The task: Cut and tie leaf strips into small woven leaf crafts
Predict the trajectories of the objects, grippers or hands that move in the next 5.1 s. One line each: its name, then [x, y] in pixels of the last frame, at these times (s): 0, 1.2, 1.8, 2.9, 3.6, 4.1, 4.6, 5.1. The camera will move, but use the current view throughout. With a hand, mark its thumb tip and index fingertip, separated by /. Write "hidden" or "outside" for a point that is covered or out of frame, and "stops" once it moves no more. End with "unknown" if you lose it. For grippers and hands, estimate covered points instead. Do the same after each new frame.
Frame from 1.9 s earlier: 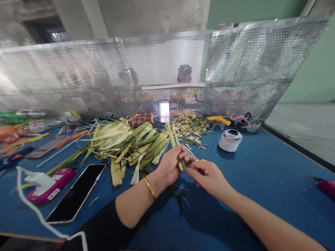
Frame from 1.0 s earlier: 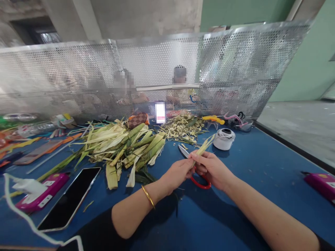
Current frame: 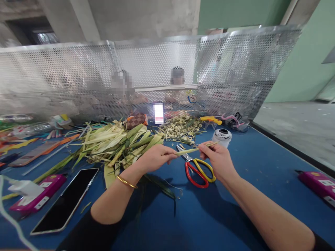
bundle of pale green leaf strips: [183, 152] [184, 158] [182, 155] [173, 148] [173, 148] [167, 158] [164, 173] [161, 168]
scissors with red and yellow handles: [194, 166] [194, 166] [194, 166] hidden [249, 169] stops
spool of white thread: [221, 139] [221, 139] [221, 139] [221, 139] [221, 139] [221, 139] [192, 142] [209, 139]
left hand: [178, 158]/[177, 167] [187, 158]/[184, 170] [182, 156]/[185, 166] [172, 149]/[175, 157] [173, 150]/[175, 156] [174, 154]/[176, 158] [178, 158]/[176, 161] [175, 153]/[174, 157]
right hand: [196, 144]/[199, 150] [186, 155]/[189, 157] [198, 145]/[199, 149] unknown

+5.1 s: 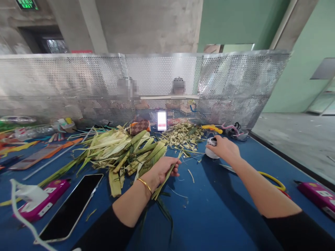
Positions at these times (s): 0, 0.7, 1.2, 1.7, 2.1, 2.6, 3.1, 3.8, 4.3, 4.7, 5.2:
bundle of pale green leaf strips: [167, 176] [169, 178] [169, 178] [166, 175] [165, 173] [164, 174] [165, 174] [169, 168] [183, 167] [176, 181] [176, 181]
scissors with red and yellow handles: [263, 181] [263, 181] [263, 181] [263, 181] [253, 178] [233, 173] [222, 166] [226, 179] [236, 181] stops
left hand: [180, 161]/[180, 165] [182, 162]/[182, 164] [184, 163]/[184, 166] [177, 157]/[179, 160] [176, 156]/[177, 159] [175, 156]/[177, 158] [176, 156]/[177, 159] [181, 156]/[183, 163] [191, 163]/[192, 172] [192, 162]/[190, 169] [191, 163]/[189, 168]
right hand: [206, 145]/[213, 140] [208, 143]/[211, 137] [197, 138]/[197, 135] unknown

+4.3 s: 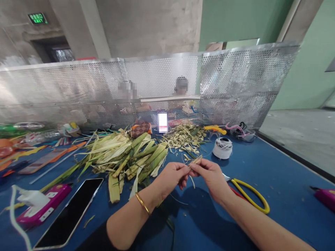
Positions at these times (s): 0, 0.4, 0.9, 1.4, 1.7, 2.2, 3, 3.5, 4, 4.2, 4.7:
bundle of pale green leaf strips: [183, 172] [175, 187] [174, 187] [174, 186] [175, 187] [175, 183] [184, 182] [184, 170] [183, 183] [183, 172] [174, 177]
left hand: [191, 168]/[192, 177] [192, 167]/[190, 174] [191, 168]/[189, 173] [190, 166]/[192, 173] [193, 166]/[193, 174] [191, 165]/[193, 171] [193, 181]/[196, 187] [191, 167]/[194, 174] [196, 183]/[196, 189] [193, 171]/[194, 176] [187, 168]/[189, 173]
right hand: [189, 163]/[191, 169] [189, 176]/[185, 172] [190, 174]/[188, 172] [192, 171]/[194, 175] [187, 179]/[184, 177] [193, 167]/[197, 172] [198, 169]/[200, 176] [193, 168]/[197, 174] [195, 173]/[199, 179] [194, 168]/[198, 173] [193, 177]/[195, 186]

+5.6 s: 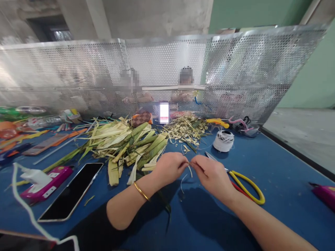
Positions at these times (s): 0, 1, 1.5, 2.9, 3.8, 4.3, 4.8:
bundle of pale green leaf strips: [169, 166] [171, 168] [175, 171] [177, 187] [176, 192] stops
left hand: [188, 164]/[188, 168] [187, 169]/[189, 173] [189, 159]/[189, 164] [189, 164]/[188, 160] [188, 163]/[189, 167] [187, 160]/[188, 163] [188, 162]/[187, 165]

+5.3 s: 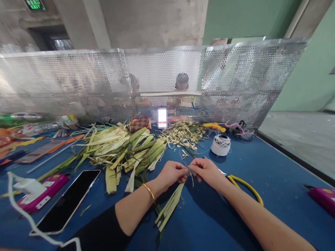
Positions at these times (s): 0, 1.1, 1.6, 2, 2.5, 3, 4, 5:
bundle of pale green leaf strips: [173, 200] [172, 202] [173, 200] [174, 199] [172, 199] [173, 195] [174, 192] [175, 191]
left hand: [190, 171]/[188, 176] [192, 174]/[189, 177] [191, 170]/[189, 173] [190, 173]/[188, 172] [189, 173]/[188, 171] [186, 172]/[189, 173] [188, 167]/[188, 170] [186, 159]/[184, 164]
right hand: [188, 167]/[192, 172] [193, 168]/[192, 168] [190, 174]/[192, 176] [192, 169]/[188, 162] [188, 171]/[185, 163] [189, 170]/[187, 164] [188, 168]/[189, 170] [189, 164]/[191, 167]

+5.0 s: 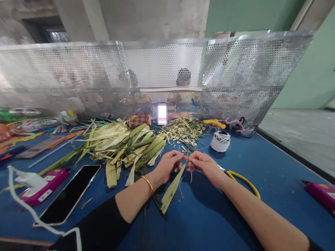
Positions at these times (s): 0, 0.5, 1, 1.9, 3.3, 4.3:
bundle of pale green leaf strips: [174, 185] [173, 189] [171, 193] [172, 196] [173, 193] [172, 190]
left hand: [185, 154]/[183, 159] [186, 159]/[184, 162] [190, 166]/[186, 171] [191, 168]/[190, 173] [190, 168]/[186, 166] [186, 162]/[187, 165]
right hand: [188, 159]/[191, 162] [188, 163]/[191, 166] [191, 160]/[192, 164] [192, 157]/[189, 155] [190, 168]/[187, 159] [187, 167]/[184, 165]

